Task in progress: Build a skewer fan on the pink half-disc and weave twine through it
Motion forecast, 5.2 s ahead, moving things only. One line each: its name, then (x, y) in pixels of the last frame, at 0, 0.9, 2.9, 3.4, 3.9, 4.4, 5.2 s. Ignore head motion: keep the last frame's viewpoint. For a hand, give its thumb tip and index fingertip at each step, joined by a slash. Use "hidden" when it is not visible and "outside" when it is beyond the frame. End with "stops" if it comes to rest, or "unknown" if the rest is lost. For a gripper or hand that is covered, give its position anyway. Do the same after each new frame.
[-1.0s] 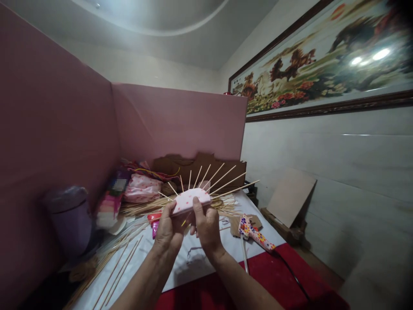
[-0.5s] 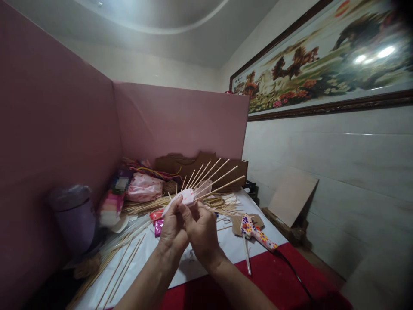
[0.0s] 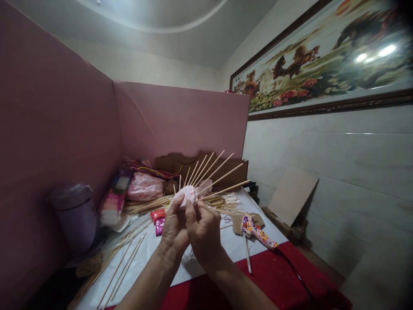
pink half-disc with skewers: (187, 195) (159, 201) (172, 209) stops
floral hot glue gun: (254, 230) (249, 224) (213, 237) stops
left hand: (187, 197)/(191, 192) (169, 203)/(168, 202) (170, 204)/(177, 205) (171, 205)/(180, 206) (172, 207)/(179, 206) (175, 207)/(181, 203) (177, 209)/(180, 204)
right hand: (190, 202)/(187, 215) (253, 231)/(249, 222) (206, 250)/(207, 267) (204, 258)/(204, 261) (209, 263)/(206, 255) (212, 262)/(205, 260) (213, 261)/(208, 253)

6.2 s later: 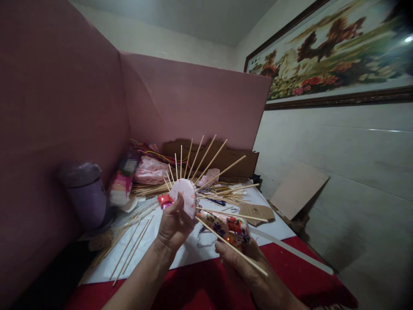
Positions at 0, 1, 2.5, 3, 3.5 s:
floral hot glue gun: (228, 228) hidden (224, 228) (221, 227) (219, 226)

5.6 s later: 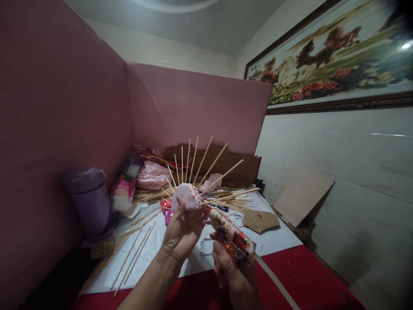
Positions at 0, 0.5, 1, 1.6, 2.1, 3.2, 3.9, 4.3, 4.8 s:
pink half-disc with skewers: (186, 197) (186, 197) (184, 195) (185, 195) (182, 195) (206, 187) (203, 195) (207, 197) (205, 203)
floral hot glue gun: hidden hidden hidden (264, 224) (269, 232) stops
left hand: (186, 196)/(194, 200) (186, 198)/(193, 202) (182, 195)/(192, 195) (184, 196)/(191, 198) (182, 193)/(190, 195) (198, 205)/(197, 195) (184, 200)/(188, 201) (193, 205)/(194, 199) (198, 219)/(200, 202)

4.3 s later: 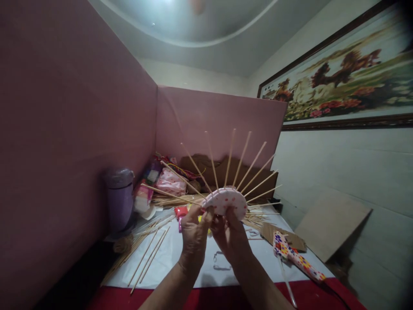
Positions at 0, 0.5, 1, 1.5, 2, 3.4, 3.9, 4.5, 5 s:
left hand: (212, 208)/(212, 203) (218, 220)/(220, 204) (216, 220)/(222, 202) (216, 220)/(220, 204) (216, 222)/(221, 205) (214, 217)/(217, 227) (213, 217)/(217, 226) (214, 217)/(216, 232) (214, 217)/(219, 223)
right hand: (230, 205)/(217, 201) (233, 214)/(213, 207) (232, 214)/(212, 206) (229, 214)/(212, 207) (230, 213)/(213, 208) stops

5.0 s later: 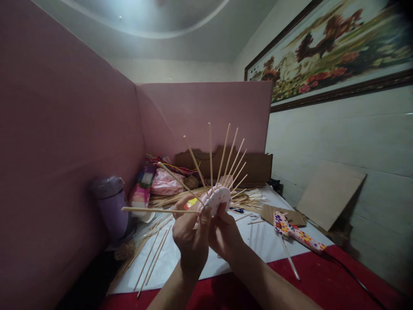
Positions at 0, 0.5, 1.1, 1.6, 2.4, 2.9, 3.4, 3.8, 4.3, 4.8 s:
left hand: (206, 211)/(212, 216) (206, 212)/(212, 219) (207, 211)/(211, 210) (207, 212)/(211, 204) (207, 211)/(211, 208) (207, 212)/(211, 209) (207, 212)/(211, 209) (207, 212)/(211, 207) (207, 212)/(211, 209) (208, 213)/(212, 210)

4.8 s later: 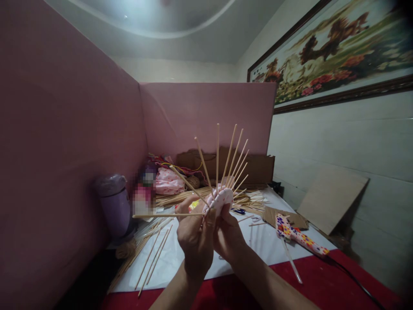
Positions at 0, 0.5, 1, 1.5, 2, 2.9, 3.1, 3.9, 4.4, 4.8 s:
pink half-disc with skewers: (219, 199) (219, 200) (219, 199) (218, 199) (218, 201) (194, 185) (195, 185) (197, 187) stops
left hand: (212, 214)/(215, 210) (212, 214)/(215, 209) (212, 214)/(216, 215) (212, 211)/(215, 211) (212, 210)/(215, 204) (183, 193)/(183, 191) (185, 193)/(186, 192) (188, 194)/(188, 191) stops
right hand: (227, 203)/(208, 201) (226, 203)/(208, 200) (226, 203)/(208, 199) (224, 203)/(208, 200) (222, 205)/(207, 202) (241, 214)/(240, 217) (259, 219)/(256, 222) (247, 211)/(243, 212) (240, 208)/(236, 209) (250, 208)/(245, 209)

